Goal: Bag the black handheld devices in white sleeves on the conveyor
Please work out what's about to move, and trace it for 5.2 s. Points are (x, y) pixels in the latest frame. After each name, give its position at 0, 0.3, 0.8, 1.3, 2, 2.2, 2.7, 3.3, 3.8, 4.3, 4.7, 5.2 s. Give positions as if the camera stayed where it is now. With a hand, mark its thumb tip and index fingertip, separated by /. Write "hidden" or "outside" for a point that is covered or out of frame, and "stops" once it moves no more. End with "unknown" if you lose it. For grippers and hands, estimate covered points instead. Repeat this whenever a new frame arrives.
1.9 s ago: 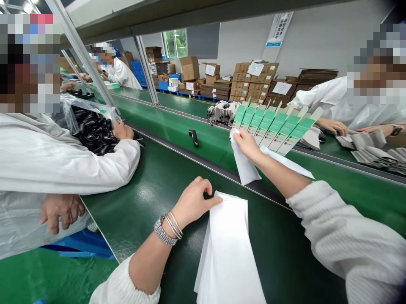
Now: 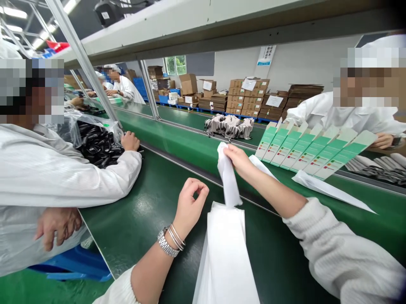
white sleeve: (228, 176) (228, 163) (275, 195) stops
left hand: (206, 188)/(207, 194) (208, 191)/(210, 196) (210, 195)/(212, 199) (210, 197)/(213, 200) (211, 201)/(214, 204) (211, 203)/(213, 204) (211, 204)/(213, 205) (211, 204)/(213, 205) (211, 204)/(213, 205) (212, 203)/(214, 204) stops
right hand: (222, 151)/(224, 155) (224, 151)/(221, 149) (225, 184)/(222, 186) stops

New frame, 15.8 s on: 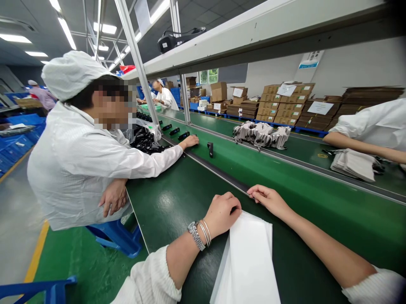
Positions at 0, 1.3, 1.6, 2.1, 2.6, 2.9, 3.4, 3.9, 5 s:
black handheld device: (210, 149) (210, 149) (210, 149) (210, 149) (210, 149) (210, 149) (254, 164) (254, 187) hidden
white sleeve: (252, 258) (252, 258) (252, 258) (257, 259) (257, 259) (257, 255) (255, 250) (260, 254) outside
black handheld device: hidden (219, 146) (219, 146) (219, 146) (219, 146) (219, 146) (219, 146) (219, 146) (238, 158)
left hand: (238, 209)/(241, 213) (240, 208)/(242, 212) (240, 208)/(242, 212) (244, 227)/(235, 217) (242, 211)/(238, 211) (244, 206)/(240, 213) (246, 209)/(242, 210) (251, 209)/(248, 210) (246, 207)/(239, 214)
right hand: (253, 193)/(248, 195) (253, 192)/(249, 193) (254, 192)/(249, 193) (254, 191)/(250, 192) (255, 191)/(250, 192) (256, 184)/(251, 184) (254, 169)/(257, 159) (251, 196)/(256, 174) (244, 169)/(243, 160)

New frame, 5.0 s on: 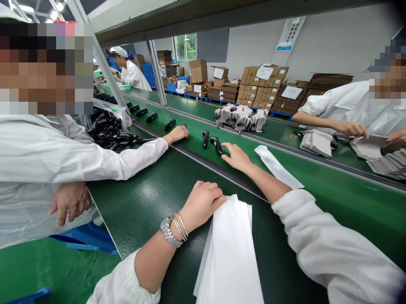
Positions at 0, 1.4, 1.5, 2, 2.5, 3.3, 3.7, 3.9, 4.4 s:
white sleeve: (235, 249) (268, 172) (268, 165) (393, 212) stops
black handheld device: (206, 139) (206, 139) (206, 139) (230, 147) (236, 178) hidden hidden hidden hidden
white sleeve: hidden (235, 257) (235, 257) (236, 251) (238, 256) (279, 168) stops
black handheld device: (172, 125) (172, 125) (172, 125) (172, 125) (172, 125) (172, 125) (230, 151) (244, 166) (237, 234)
white sleeve: hidden hidden hidden hidden hidden (236, 254) (235, 256) (236, 258) (231, 238)
left hand: (226, 197)/(219, 205) (224, 201)/(217, 198) (223, 201)/(218, 204) (223, 195)/(225, 199) (232, 202)/(230, 203) (225, 192)/(219, 201) (227, 199)/(224, 202) (229, 202)/(223, 202) (225, 190)/(222, 192)
right hand: (224, 156)/(223, 146) (262, 140)/(258, 146) (260, 139)/(259, 143) (231, 150)/(231, 147) (235, 182)/(235, 161) (236, 149)/(238, 141) (228, 154)/(228, 148) (232, 167)/(237, 146) (227, 194)/(218, 196)

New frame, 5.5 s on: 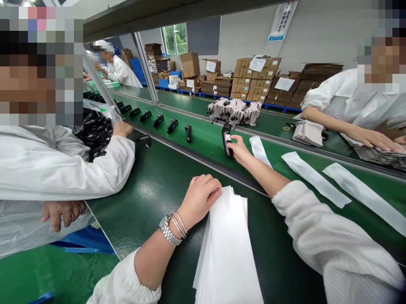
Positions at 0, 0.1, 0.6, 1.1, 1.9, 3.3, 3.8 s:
black handheld device: (227, 140) (229, 143) (222, 192) hidden hidden hidden hidden
white sleeve: (232, 245) (232, 247) (227, 234) (252, 162) (260, 155) stops
black handheld device: (188, 133) (188, 133) (188, 133) (188, 133) (213, 141) hidden hidden
white sleeve: hidden hidden hidden (232, 251) (228, 240) hidden (255, 153)
black handheld device: (173, 126) (173, 126) (173, 126) (173, 126) (173, 126) (173, 126) (217, 141)
left hand: (220, 190)/(220, 194) (222, 193)/(218, 195) (221, 189)/(219, 191) (220, 192)/(214, 189) (217, 186)/(221, 192) (223, 203)/(217, 197) (219, 189)/(221, 195)
right hand: (228, 144)/(229, 137) (227, 149)/(234, 134) (225, 180)/(218, 177) (248, 134)/(249, 138) (219, 147)/(219, 141) unknown

